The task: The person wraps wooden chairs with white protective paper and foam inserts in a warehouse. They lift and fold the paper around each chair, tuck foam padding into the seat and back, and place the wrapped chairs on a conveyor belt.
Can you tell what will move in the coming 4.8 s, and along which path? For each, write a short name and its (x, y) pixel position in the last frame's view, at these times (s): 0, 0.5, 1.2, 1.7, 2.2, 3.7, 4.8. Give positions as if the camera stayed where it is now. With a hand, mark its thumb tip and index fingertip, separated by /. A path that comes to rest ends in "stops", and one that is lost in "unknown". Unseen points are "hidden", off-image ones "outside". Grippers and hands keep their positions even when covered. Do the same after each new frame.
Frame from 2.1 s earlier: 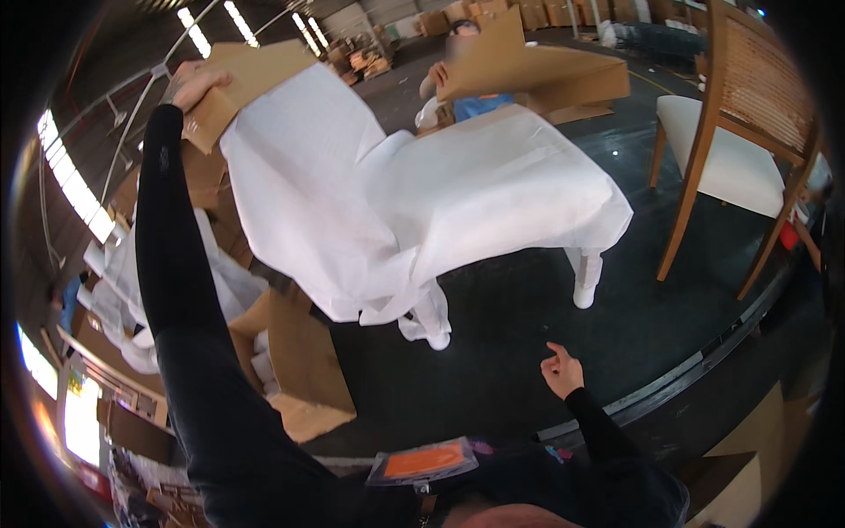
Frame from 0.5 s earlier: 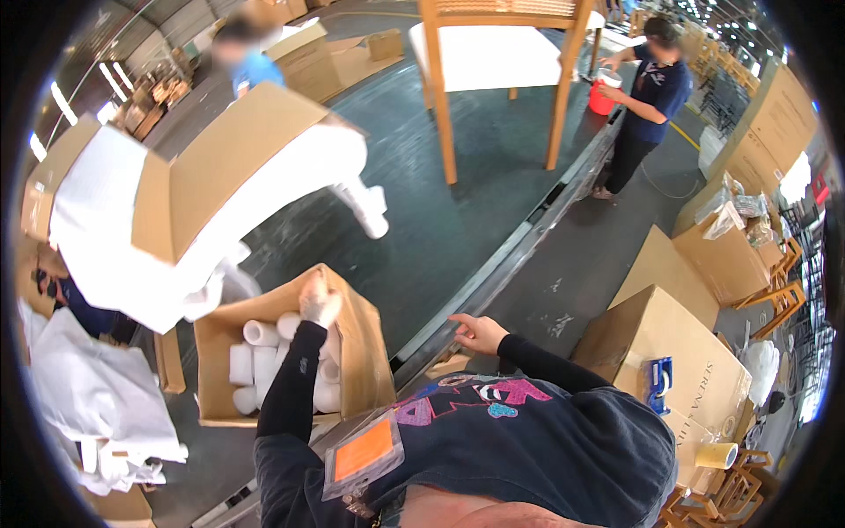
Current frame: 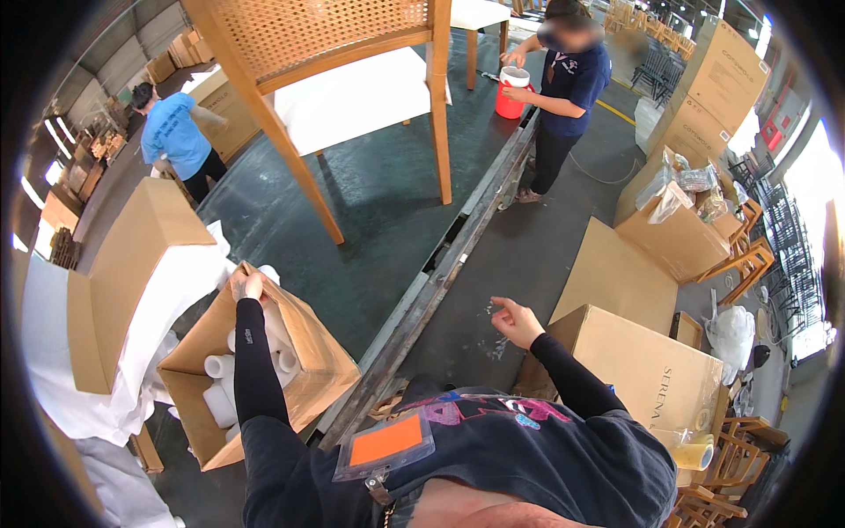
open cardboard box of foam sleeves: (257, 370) (273, 337) (267, 293) (267, 293) (267, 293) (311, 275) (327, 211)
wooden cane-back chair with white seat: (350, 92) (350, 92) (350, 88) (369, 82) (356, 62) (327, 65) (335, 59)
left hand: (265, 274)/(256, 268) (252, 260)/(233, 271) (326, 135)/(300, 161) (327, 121)/(314, 132) (300, 92)/(297, 99) (299, 205)/(294, 216) (322, 46)/(296, 42)
right hand: (494, 321)/(493, 298) (470, 205)/(466, 182) (416, 85)/(406, 68) (413, 86)/(407, 74) (361, 59)/(366, 55) (450, 210)/(440, 200) (371, 54)/(358, 64)

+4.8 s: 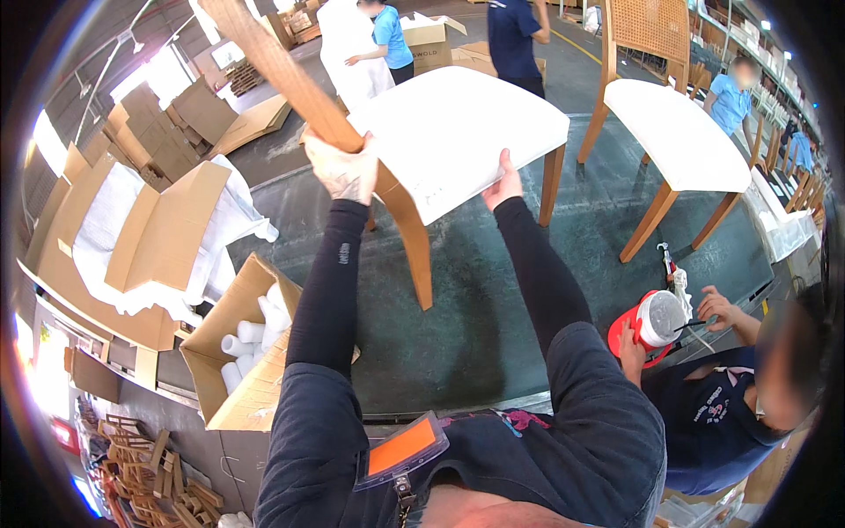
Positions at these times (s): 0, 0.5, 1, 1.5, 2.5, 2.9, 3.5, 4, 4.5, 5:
wooden cane-back chair with white seat: (429, 139) (401, 165) (404, 158) (392, 169) (398, 161) (388, 162) stops
white protective wrapping sheet: (350, 53) (350, 53) (350, 53) (350, 53) (350, 53) (350, 53) (350, 53) (273, 94) (252, 125) (356, 173)
left hand: (367, 134)/(315, 123) (292, 154)/(256, 142) (300, 141)/(260, 140) (297, 151)/(254, 144) (291, 155)/(261, 148) (288, 158)/(256, 151) (178, 108)/(144, 112) (158, 95)/(159, 90) (276, 267)/(264, 254) (389, 293)/(381, 286)
right hand: (505, 146)/(490, 146) (443, 206)/(445, 209) (504, 371)/(526, 346) (522, 356)/(540, 328) (521, 370)/(541, 321) (517, 370)/(534, 321) (323, 39)/outside outside (322, 73)/(331, 59) (431, 156)/(422, 120)

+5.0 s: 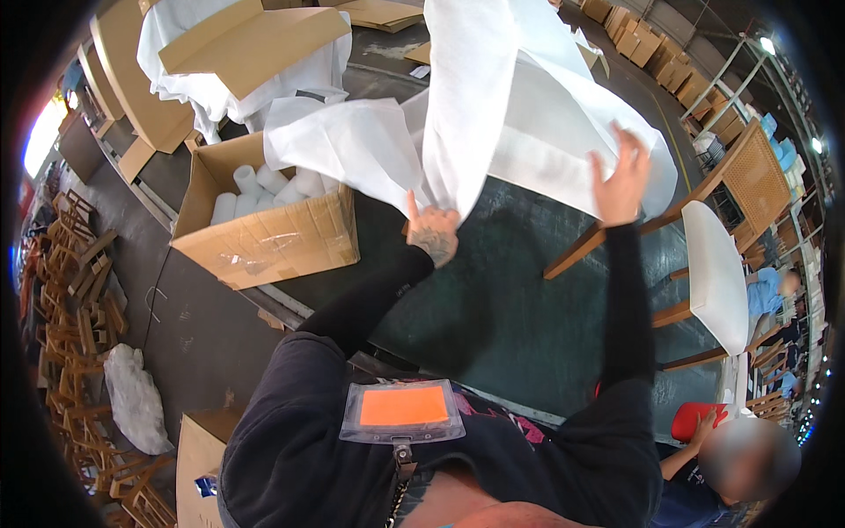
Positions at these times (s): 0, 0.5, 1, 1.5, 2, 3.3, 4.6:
wooden cane-back chair with white seat: (541, 132) (541, 132) (541, 132) (541, 132) (541, 132) (510, 96) (504, 91)
white protective wrapping sheet: (482, 112) (476, 101) (465, 94) (465, 100) (465, 100) (415, 105) (431, 106)
white foam leg sleeve: hidden hidden hidden hidden (324, 162) (467, 163) (412, 184)
left hand: (447, 234)/(443, 222) (447, 214)/(454, 195) (452, 343)/(446, 339) (288, 142)/(283, 143) (342, 170)/(332, 153) (404, 77)/(404, 72) (447, 93)/(427, 80)
right hand: (589, 156)/(607, 126) (478, 214)/(480, 200) (518, 247)/(509, 237) (445, 374)/(443, 368) (403, 303)/(404, 290) (451, 187)/(456, 172) (397, 210)/(413, 196)

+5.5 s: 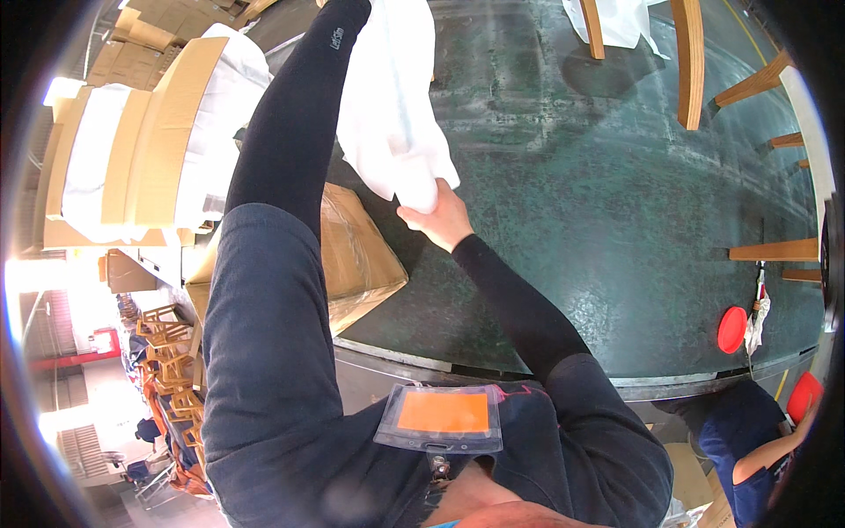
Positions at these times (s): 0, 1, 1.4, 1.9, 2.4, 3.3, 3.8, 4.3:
wooden cane-back chair with white seat: (588, 20) outside outside outside outside outside outside outside
white protective wrapping sheet: (389, 92) outside (292, 14) (292, 14) (292, 14) outside outside outside
white foam leg sleeve: (417, 190) (345, 175) (315, 170) (315, 170) hidden hidden hidden hidden
white foam leg sleeve: hidden hidden (251, 250) (222, 197) (635, 204) (633, 226) outside hidden
left hand: outside outside (261, 200)/(259, 225) (248, 213)/(214, 193) outside unknown
right hand: (402, 210)/(424, 189) (438, 141)/(416, 151) (562, 286)/(559, 287) (427, 276)/(415, 269) (617, 210)/(639, 193) (618, 231)/(638, 213) (633, 29)/outside (636, 31)/(632, 12)

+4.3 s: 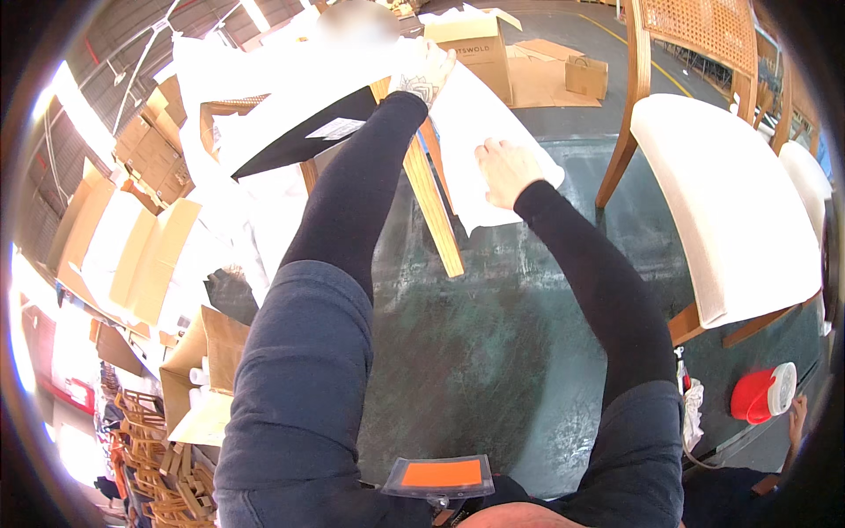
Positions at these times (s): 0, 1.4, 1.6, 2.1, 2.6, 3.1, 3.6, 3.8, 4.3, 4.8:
wooden cane-back chair with white seat: (317, 112) (350, 124) (347, 124) (315, 138) (302, 157) (316, 129) (322, 138) (313, 146) (308, 125) (302, 128)
white protective wrapping sheet: (436, 99) (478, 142) (486, 143) (441, 183) (371, 186) (400, 175) (385, 141) (369, 139) (363, 128) (386, 172)
white foam leg sleeve: hidden hidden (504, 267) (472, 337) (400, 360) (435, 308) (404, 286) (405, 384) (479, 284) (447, 280)
left hand: (429, 76)/(448, 49) (455, 17)/(445, 14) (461, 18)/(450, 16) (406, 49)/(397, 41) (421, 245)/(443, 215) (404, 178)/(430, 140) (409, 213)/(437, 187) (411, 187)/(428, 181) (397, 158)/(421, 151) (397, 150)/(414, 146)
right hand: (492, 183)/(487, 164) (552, 243)/(542, 220) (521, 265)/(508, 237) (490, 352)/(471, 329) (419, 377)/(414, 348) (425, 307)/(440, 270) (397, 313)/(422, 292) (406, 392)/(407, 363) (490, 279)/(481, 271) (441, 297)/(466, 273)

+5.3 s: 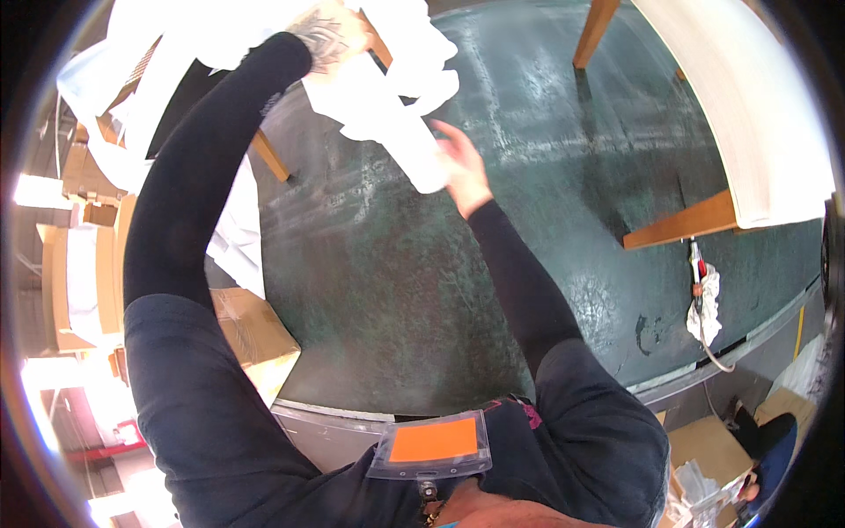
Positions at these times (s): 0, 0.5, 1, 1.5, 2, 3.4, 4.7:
wooden cane-back chair with white seat: (211, 73) (211, 78) (168, 259) stops
white protective wrapping sheet: (277, 40) (205, 65) (159, 200) (158, 206) (151, 297) (154, 237) (163, 232)
white foam leg sleeve: (422, 164) (473, 200) (473, 200) (473, 200) (473, 200) hidden hidden
left hand: (339, 72)/(353, 48) (422, 119)/(420, 107) (355, 345)/(350, 341) (58, 241)/(66, 248) (55, 338)/(55, 331) (84, 320)/(86, 314) (88, 343)/(91, 334)
right hand: (443, 147)/(441, 134) (532, 176)/(529, 171) (549, 134)/(558, 103) (258, 84)/(354, 39) (322, 172)/(429, 105) (502, 382)/(532, 330) (491, 391)/(520, 336)

